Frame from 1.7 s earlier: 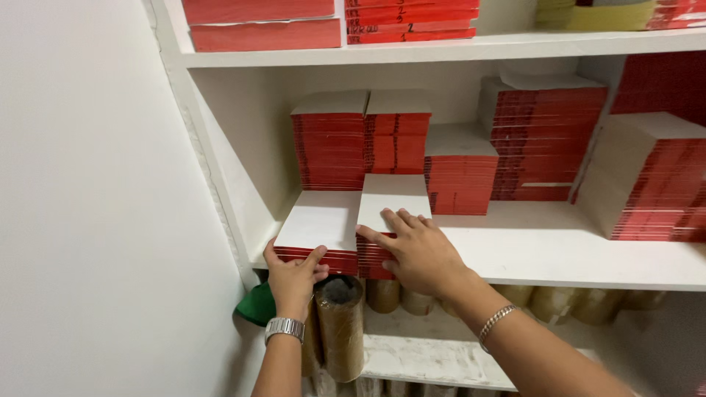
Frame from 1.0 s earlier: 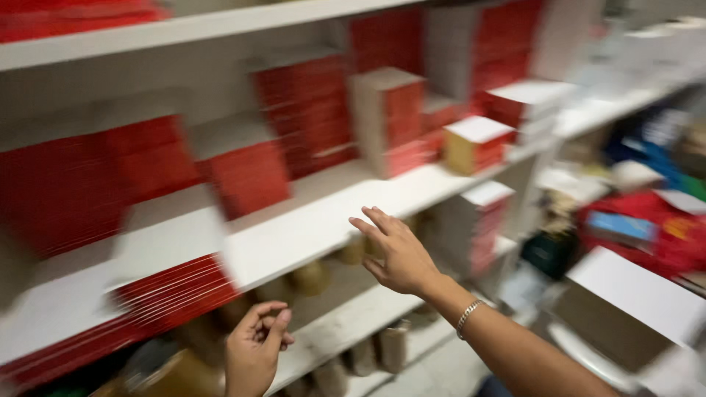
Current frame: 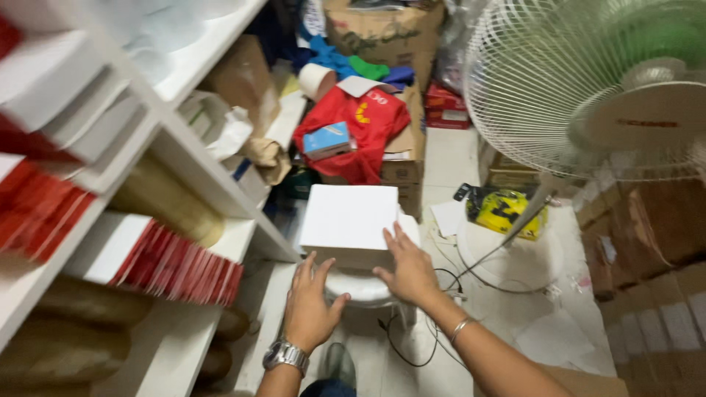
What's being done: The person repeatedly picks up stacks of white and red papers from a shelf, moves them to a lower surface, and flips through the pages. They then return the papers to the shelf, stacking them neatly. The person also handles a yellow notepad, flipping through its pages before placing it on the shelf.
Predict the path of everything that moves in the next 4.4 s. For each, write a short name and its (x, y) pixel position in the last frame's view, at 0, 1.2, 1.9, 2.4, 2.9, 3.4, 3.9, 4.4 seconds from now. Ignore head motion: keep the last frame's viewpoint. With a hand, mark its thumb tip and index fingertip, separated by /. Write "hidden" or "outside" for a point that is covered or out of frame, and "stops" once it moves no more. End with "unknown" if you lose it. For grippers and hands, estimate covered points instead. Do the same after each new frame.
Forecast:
white pad with red spine and yellow back: (350, 217) (377, 234) (248, 288) outside hidden hidden hidden hidden
left hand: (347, 296)/(333, 261) (345, 246)/(351, 248) (218, 350)/(195, 313) outside unknown
right hand: (373, 271)/(384, 228) (410, 225)/(391, 231) (286, 262)/(286, 206) outside unknown

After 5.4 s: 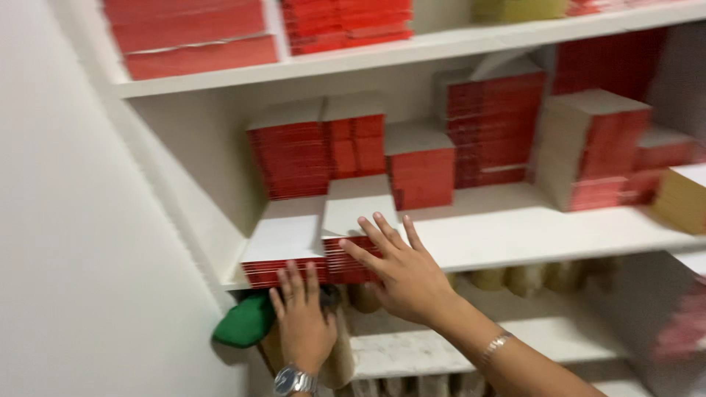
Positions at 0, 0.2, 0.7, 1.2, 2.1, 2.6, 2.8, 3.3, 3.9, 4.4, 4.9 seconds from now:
white pad with red spine: outside outside outside outside outside outside outside outside (462, 234) (226, 256) (241, 263)
left hand: (331, 313)/(310, 263) (361, 324)/(350, 288) (548, 377)/(564, 343) outside outside outside outside outside (413, 272)/(418, 251) (214, 281)/(212, 267) (232, 286)/(192, 279)
right hand: (374, 280)/(344, 243) (454, 304)/(435, 261) outside outside outside outside outside outside (542, 240)/(539, 216) (332, 280)/(320, 236) (330, 277)/(302, 251)

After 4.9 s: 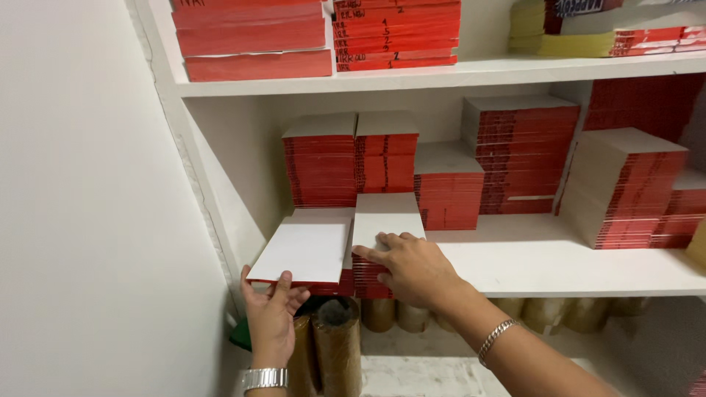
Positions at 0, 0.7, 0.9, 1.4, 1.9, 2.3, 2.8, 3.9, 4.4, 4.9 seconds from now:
white pad with red spine: (302, 253) (311, 236) (311, 236) (301, 239) stops
left hand: (287, 274)/(248, 265) (305, 259)/(268, 250) (305, 258)/(268, 250) (295, 296)/(278, 293) (466, 364)/(466, 365) outside outside outside outside outside
right hand: (379, 274)/(354, 248) (376, 277)/(352, 248) (376, 277)/(352, 249) (387, 309)/(362, 262) (544, 368)/(535, 322) outside outside outside outside outside

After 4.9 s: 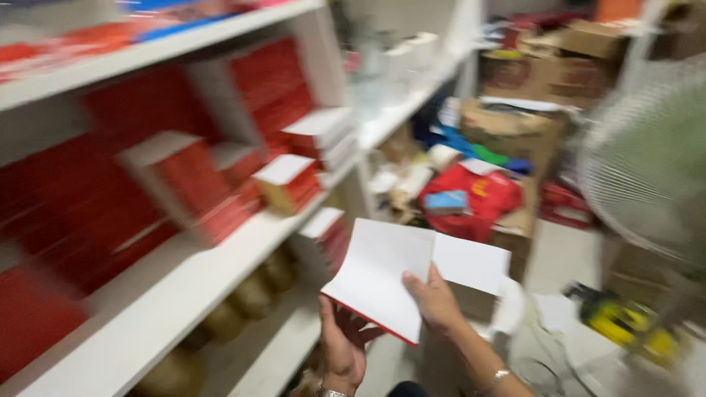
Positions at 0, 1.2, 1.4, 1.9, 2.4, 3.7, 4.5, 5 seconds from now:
white pad with red spine: (382, 276) outside outside outside outside hidden hidden hidden
left hand: (320, 299)/(352, 285) outside outside outside outside (331, 360)/(328, 357) (476, 316)/(486, 283) (479, 317)/(481, 299)
right hand: (406, 274)/(409, 258) outside outside outside outside (387, 314)/(376, 286) (487, 334)/(497, 291) (492, 320)/(521, 297)

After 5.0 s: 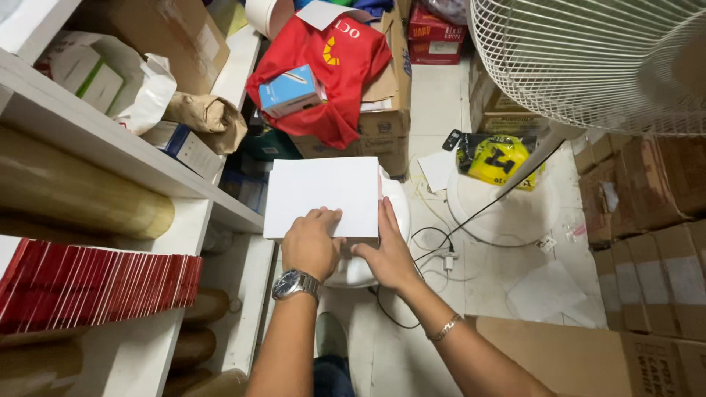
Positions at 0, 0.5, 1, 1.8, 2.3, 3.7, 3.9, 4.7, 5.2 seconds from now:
white pad with red spine: (323, 196) (324, 196) (334, 285) outside hidden hidden hidden hidden hidden
left hand: (342, 241)/(339, 216) (341, 223)/(336, 210) (287, 299)/(305, 282) outside unknown
right hand: (351, 249)/(380, 199) (336, 245)/(343, 194) (366, 232)/(343, 249) outside unknown

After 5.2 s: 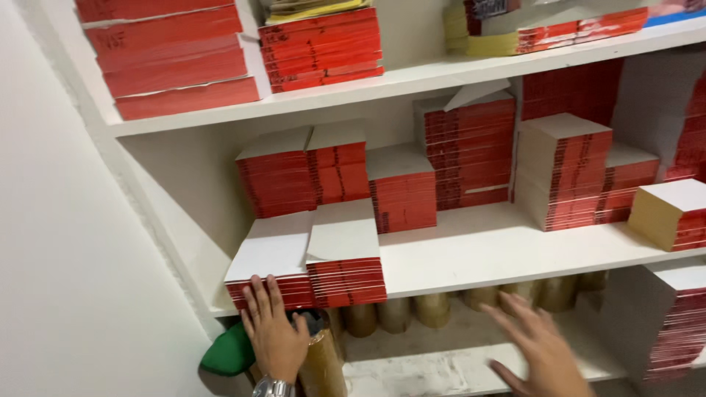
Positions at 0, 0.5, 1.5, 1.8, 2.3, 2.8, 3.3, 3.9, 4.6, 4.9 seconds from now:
printed form pad with red spine: outside outside outside outside outside outside outside (357, 239) (247, 256) (254, 248)
left hand: (296, 316)/(268, 277) (440, 361)/(433, 331) outside outside outside outside outside (332, 295)/(320, 269) (227, 278)/(223, 269) (236, 269)/(206, 271)
right hand: (487, 364)/(485, 306) outside outside outside outside outside outside (457, 320)/(458, 270) (326, 285)/(302, 250) (324, 284)/(293, 255)

